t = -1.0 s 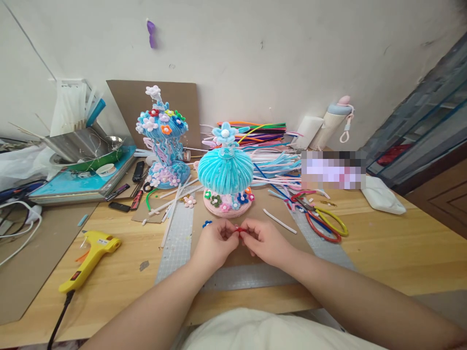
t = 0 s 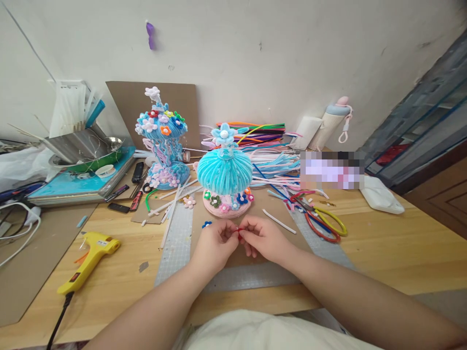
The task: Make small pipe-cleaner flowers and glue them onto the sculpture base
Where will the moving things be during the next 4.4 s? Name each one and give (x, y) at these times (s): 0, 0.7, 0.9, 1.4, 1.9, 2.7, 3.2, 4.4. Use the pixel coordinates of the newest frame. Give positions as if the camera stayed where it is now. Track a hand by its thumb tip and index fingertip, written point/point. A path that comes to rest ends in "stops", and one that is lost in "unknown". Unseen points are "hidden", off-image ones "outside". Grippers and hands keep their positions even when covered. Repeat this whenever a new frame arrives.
red pipe-cleaner flower: (239, 230) (237, 231) (238, 231) (240, 239) (241, 232) (238, 227) (239, 228) (242, 240)
left hand: (238, 234)/(239, 237) (236, 235)/(239, 240) (237, 235)/(239, 238) (242, 240)/(242, 238) (241, 236)/(239, 236) (234, 222)/(236, 228) (238, 226)/(236, 228) (244, 239)/(241, 237)
right hand: (240, 232)/(241, 236) (241, 233)/(240, 235) (242, 236)/(241, 238) (248, 243)/(249, 247) (246, 238)/(247, 241) (240, 228)/(241, 235) (240, 229)/(242, 232) (240, 235)/(241, 236)

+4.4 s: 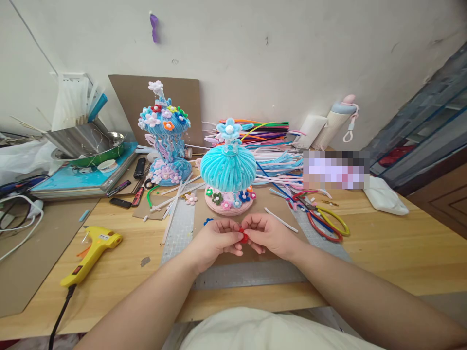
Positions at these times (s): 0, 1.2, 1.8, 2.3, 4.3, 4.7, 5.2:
red pipe-cleaner flower: (244, 237) (241, 230) (241, 231) (242, 227) (252, 232) (251, 232) (255, 236)
left hand: (247, 236)/(243, 234) (241, 226)/(239, 225) (240, 223)/(239, 226) (243, 229)/(240, 231) (213, 221)/(215, 224) (228, 227)/(236, 228) (224, 224)/(229, 225)
right hand: (243, 232)/(243, 233) (242, 228)/(242, 228) (243, 223)/(245, 228) (243, 227)/(244, 234) (294, 206)/(293, 205) (256, 231)/(253, 226) (255, 225)/(256, 228)

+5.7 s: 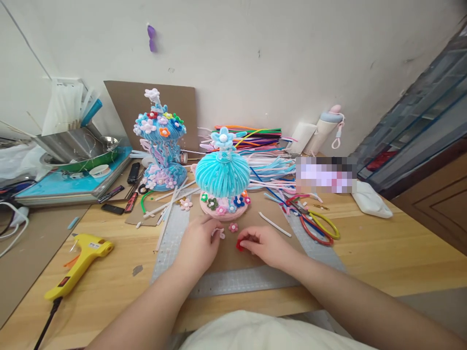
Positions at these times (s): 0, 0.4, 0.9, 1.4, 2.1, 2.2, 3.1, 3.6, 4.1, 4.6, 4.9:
red pipe-cleaner flower: (239, 245) (239, 242) (239, 242) (239, 242) (243, 228) (240, 230) (235, 238) (236, 241) (236, 233) (236, 236) (237, 232)
short white pipe cleaner: (274, 225) (270, 222) (249, 231) (245, 230) (242, 252) (237, 247) hidden hidden (231, 248) hidden hidden
left hand: (216, 230)/(224, 230) (202, 217)/(207, 216) (235, 240)/(239, 235) (231, 239)/(235, 244) (218, 257)/(223, 262) (221, 254)/(225, 258) (231, 241)/(236, 244) (232, 243)/(235, 247) (234, 233)/(234, 235) (237, 236)/(234, 239) (239, 235)/(235, 238)
right hand: (242, 242)/(238, 244) (269, 218)/(271, 217) (261, 230)/(257, 235) (256, 233)/(250, 220) (241, 233)/(241, 234) (240, 231)/(240, 233) (235, 240)/(234, 239) (241, 245)/(237, 247) (234, 236)/(235, 236) (236, 239)/(236, 236) (236, 234)/(237, 235)

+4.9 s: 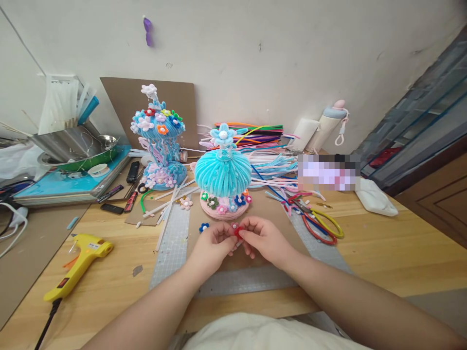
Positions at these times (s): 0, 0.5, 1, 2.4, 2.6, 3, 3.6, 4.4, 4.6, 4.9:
right hand: (237, 234)/(238, 234) (237, 236)/(239, 241) (241, 240)/(243, 246) (239, 236)/(244, 243) (240, 236)/(244, 242) (240, 236)/(242, 240) (239, 238)/(241, 243) (239, 235)/(240, 240) (238, 232)/(239, 237) (239, 232)/(238, 236)

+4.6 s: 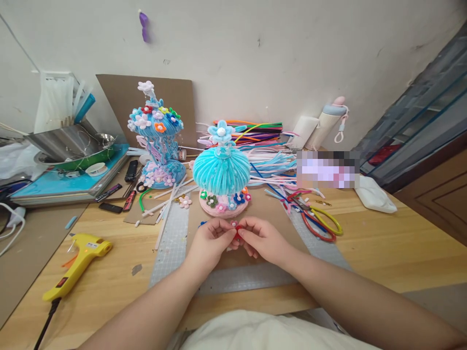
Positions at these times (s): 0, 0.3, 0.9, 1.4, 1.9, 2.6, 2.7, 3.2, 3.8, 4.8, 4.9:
left hand: (240, 229)/(235, 232) (241, 231)/(236, 234) (243, 238)/(238, 237) (243, 235)/(239, 237) (243, 234)/(239, 233) (239, 236)/(238, 235) (238, 236)/(238, 236) (239, 234)/(237, 238) (241, 236)/(237, 235) (241, 231)/(237, 234) (241, 231)/(237, 233)

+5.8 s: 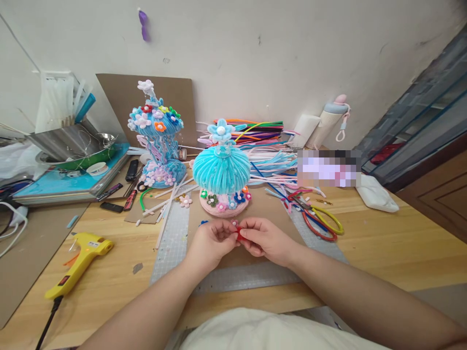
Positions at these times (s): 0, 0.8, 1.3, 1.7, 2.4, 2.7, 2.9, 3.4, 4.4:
right hand: (239, 231)/(241, 238) (238, 233)/(239, 236) (243, 238)/(247, 246) (238, 230)/(237, 234) (241, 235)/(242, 242) (242, 237)/(246, 245) (243, 237)/(247, 246) (240, 231)/(236, 236) (240, 232)/(240, 237)

